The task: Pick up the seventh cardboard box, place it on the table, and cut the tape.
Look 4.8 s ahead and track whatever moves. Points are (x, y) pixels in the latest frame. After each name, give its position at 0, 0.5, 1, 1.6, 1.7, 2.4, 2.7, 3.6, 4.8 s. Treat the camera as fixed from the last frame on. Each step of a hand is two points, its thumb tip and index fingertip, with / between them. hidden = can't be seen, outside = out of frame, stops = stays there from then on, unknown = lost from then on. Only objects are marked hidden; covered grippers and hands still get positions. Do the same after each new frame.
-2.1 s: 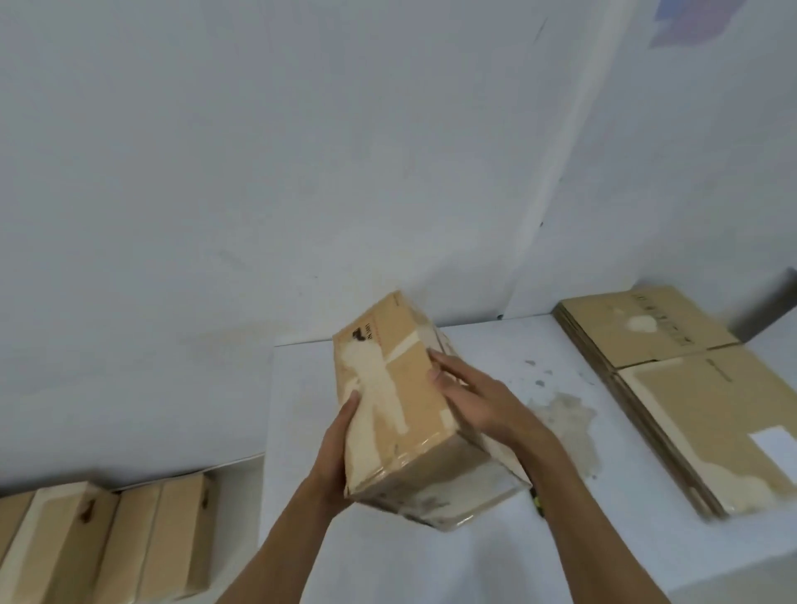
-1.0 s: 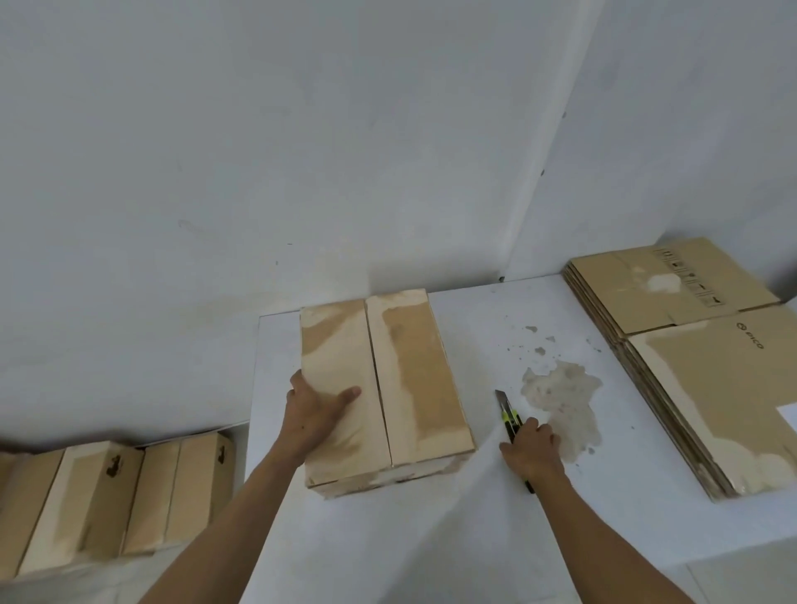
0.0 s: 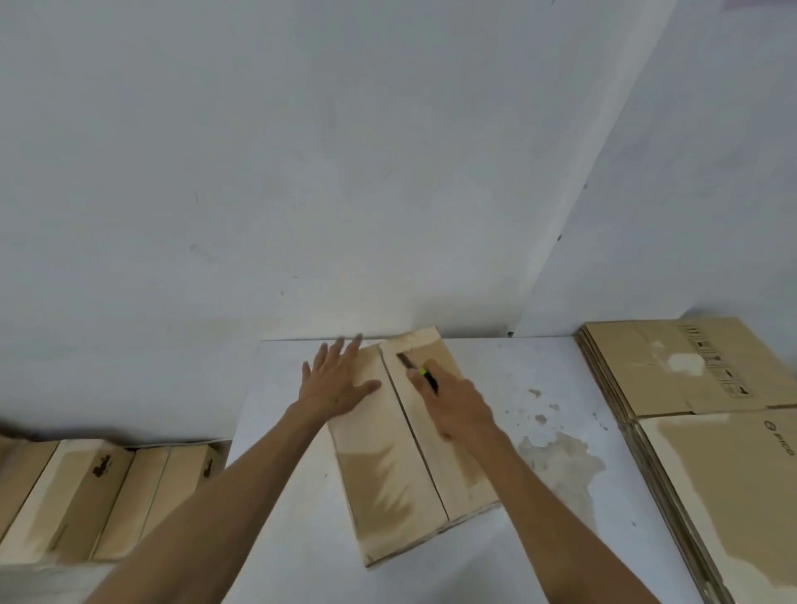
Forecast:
worn cardboard box with white labels: (411, 446) (421, 455) (417, 451) (415, 453) (416, 453) (411, 458) (414, 462) (423, 460) (433, 474)
green and black utility knife: (428, 377) (386, 372) (380, 371) (380, 374) (380, 374) (427, 402) (444, 420) (517, 500) (564, 581)
left hand: (381, 379)/(353, 332) (368, 381)/(362, 365) (364, 378)/(362, 365) (364, 379)/(361, 364) (364, 379)/(362, 364) (362, 380)/(360, 365) (362, 379)/(360, 365) (362, 410)/(384, 374) (444, 586)/(448, 482)
right hand: (412, 369)/(425, 386) (384, 367)/(393, 377) (383, 361)/(392, 369) (384, 363)/(394, 376) (383, 363)/(393, 377) (394, 386)/(409, 404) (402, 402)/(415, 418) (456, 482)/(477, 504) (500, 547)/(523, 563)

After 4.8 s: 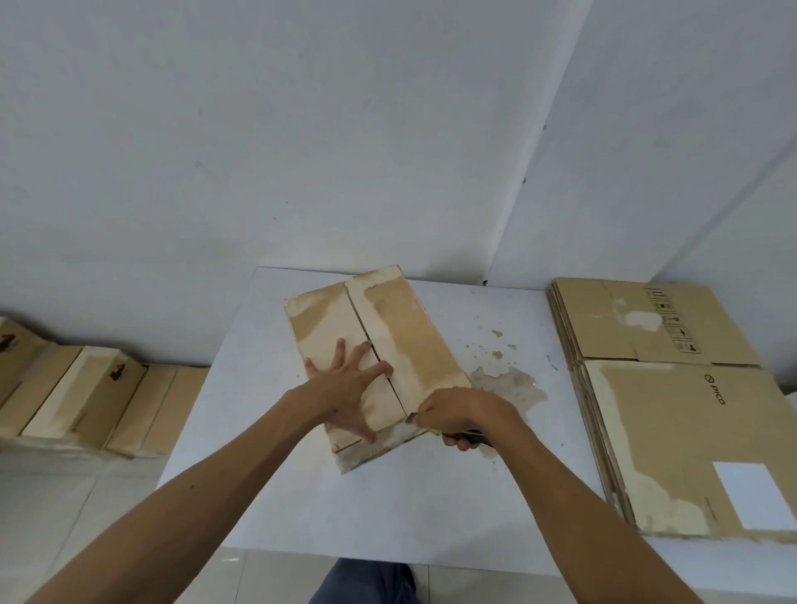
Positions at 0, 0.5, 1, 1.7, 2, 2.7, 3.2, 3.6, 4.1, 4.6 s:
green and black utility knife: (458, 433) (471, 439) (469, 439) (472, 430) (499, 430) (461, 437) (466, 442) (473, 441) (480, 425) (520, 379)
left hand: (372, 446)/(391, 374) (375, 443)/(392, 379) (381, 441)/(395, 378) (379, 442)/(393, 377) (377, 445)/(390, 382) (379, 447)/(389, 382) (382, 444)/(391, 377) (392, 442)/(372, 391) (362, 450)/(369, 418) (369, 431)/(370, 422)
right hand: (420, 418)/(436, 429) (409, 429)/(430, 438) (417, 434)/(433, 435) (415, 432)/(429, 427) (437, 425)/(449, 415) (402, 440)/(412, 425) (407, 431)/(419, 415) (415, 425)/(428, 416) (420, 412)/(435, 404) (468, 362)/(487, 370)

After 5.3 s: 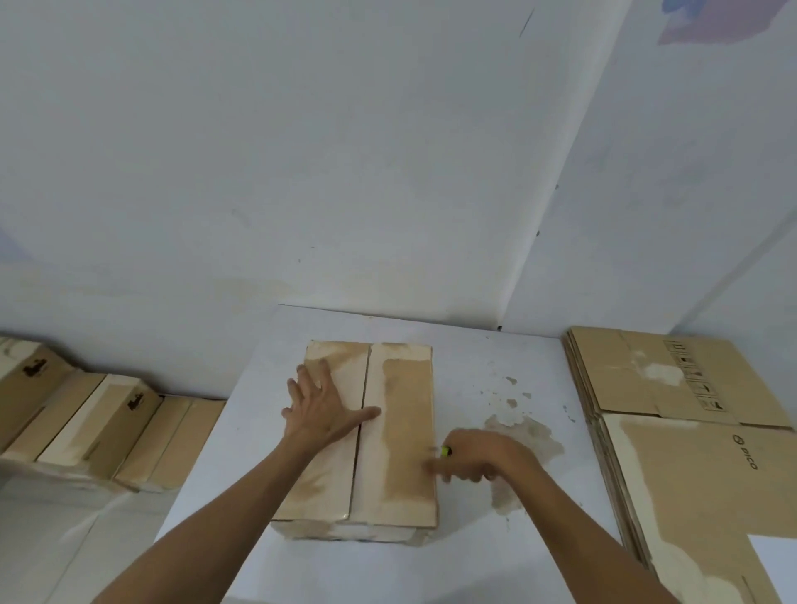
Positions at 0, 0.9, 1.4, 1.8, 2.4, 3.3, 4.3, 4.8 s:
worn cardboard box with white labels: (361, 438) (349, 435) (345, 430) (343, 429) (344, 407) (377, 393) (368, 369) (368, 367)
green and black utility knife: (451, 452) (447, 407) (463, 379) (454, 373) (440, 387) (457, 394) (421, 460) (415, 457)
left hand: (380, 410)/(320, 361) (390, 412)/(392, 349) (398, 396)/(400, 335) (394, 399)/(397, 337) (340, 300)/(353, 286) (401, 384)/(400, 395) (389, 396)/(377, 396) (389, 392)/(376, 387)
right hand: (421, 466)/(450, 477) (416, 437)/(442, 416) (414, 385)/(448, 396) (412, 386)/(444, 388) (414, 414)/(439, 401) (425, 400)/(460, 396) (379, 430)/(405, 440) (372, 421)/(396, 432)

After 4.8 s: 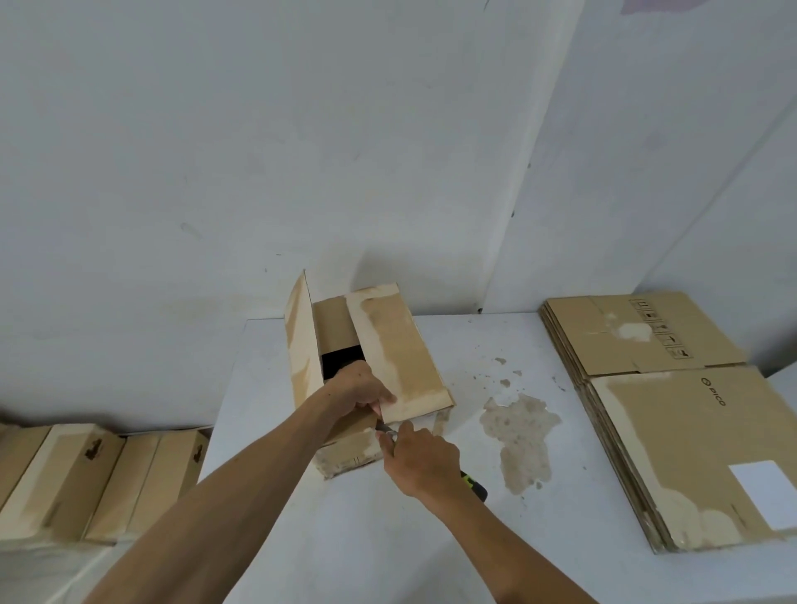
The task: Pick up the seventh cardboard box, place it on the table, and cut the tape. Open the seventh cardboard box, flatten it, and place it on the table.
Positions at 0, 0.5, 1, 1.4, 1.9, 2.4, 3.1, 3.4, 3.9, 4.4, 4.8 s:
worn cardboard box with white labels: (367, 376) (369, 374) (368, 395) (352, 432) (350, 438) (353, 437) (359, 406) (365, 400) (379, 425) (366, 409) (349, 415)
green and black utility knife: (436, 462) (424, 455) (464, 410) (448, 410) (509, 454) (521, 451) (530, 440) (514, 464) (494, 481) stops
left hand: (393, 398)/(380, 396) (399, 395)/(386, 400) (367, 435)/(364, 425) (311, 428)/(311, 411) (426, 428)/(417, 426) (421, 440)/(416, 431) (424, 384)/(413, 379) (427, 349)/(423, 347) (407, 470)/(393, 432) (396, 438)/(361, 416) (326, 459)/(280, 472)
right hand: (384, 432)/(407, 437) (387, 426)/(408, 440) (433, 411)/(462, 420) (419, 423)/(444, 412) (464, 431)/(473, 427) (469, 430)/(468, 430) (475, 422)/(474, 431) (491, 448)/(487, 445) (503, 395)/(498, 399) (382, 416)/(413, 361) (426, 342)/(425, 335)

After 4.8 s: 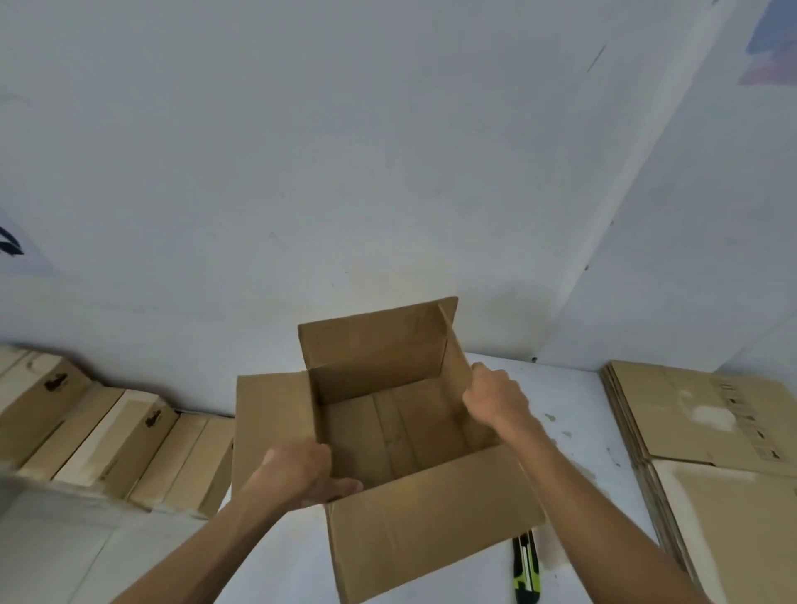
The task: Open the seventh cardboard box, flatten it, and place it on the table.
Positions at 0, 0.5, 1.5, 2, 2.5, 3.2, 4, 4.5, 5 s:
worn cardboard box with white labels: (389, 442) (413, 390) (409, 379) (409, 379) (401, 378) (398, 385) (400, 371) (414, 335) (435, 335)
left hand: (360, 481)/(314, 483) (504, 409)/(473, 367) (380, 341)/(368, 340) (372, 340)/(311, 326) (454, 381)/(438, 324) (410, 392)/(416, 359) (445, 411)/(441, 370) (478, 437)/(439, 339) (399, 317)/(328, 261)
right hand: (477, 384)/(476, 376) (511, 311)/(496, 311) (457, 377)/(447, 400) (456, 372)/(442, 399) (464, 344)/(465, 329) (467, 444)/(464, 468) (432, 295)/(467, 290) (452, 239)/(474, 228) (511, 250)/(517, 244)

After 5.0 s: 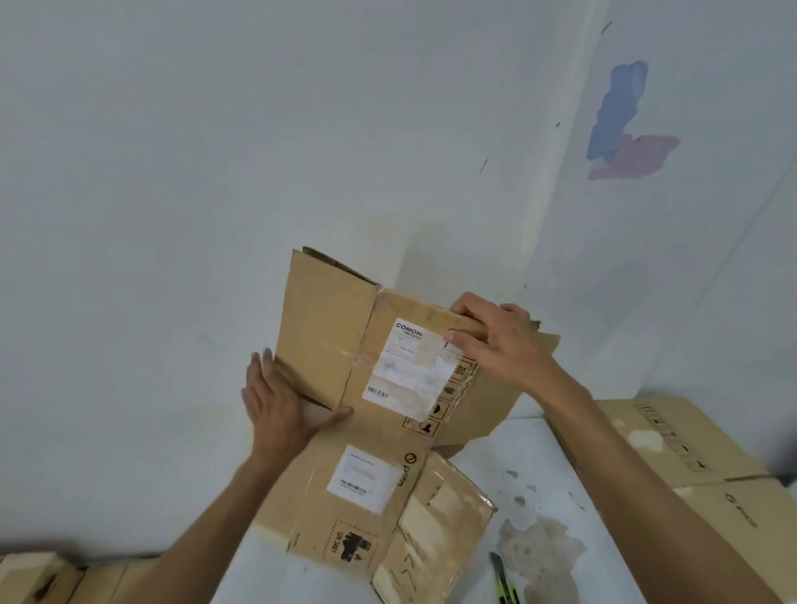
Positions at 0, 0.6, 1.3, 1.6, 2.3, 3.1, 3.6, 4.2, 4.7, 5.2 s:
worn cardboard box with white labels: (392, 423) (376, 433) (447, 426) (556, 460) (731, 523) (704, 516) (711, 524) stops
left hand: (352, 408)/(271, 360) (377, 354)/(320, 350) (378, 332)/(362, 345) (477, 401)/(464, 395) (637, 479)/(633, 480) (627, 488)/(601, 486) (694, 529)/(650, 490) (710, 552)/(684, 512) (743, 583)/(707, 538) (633, 567)/(612, 536)
right hand: (448, 331)/(453, 325) (507, 370)/(560, 366) (557, 394)/(558, 389) (654, 406)/(653, 403) (767, 456)/(769, 458) (746, 474)/(766, 471) (693, 508)/(690, 476) (742, 568)/(734, 526) (746, 566)/(734, 526) (689, 538)/(664, 517)

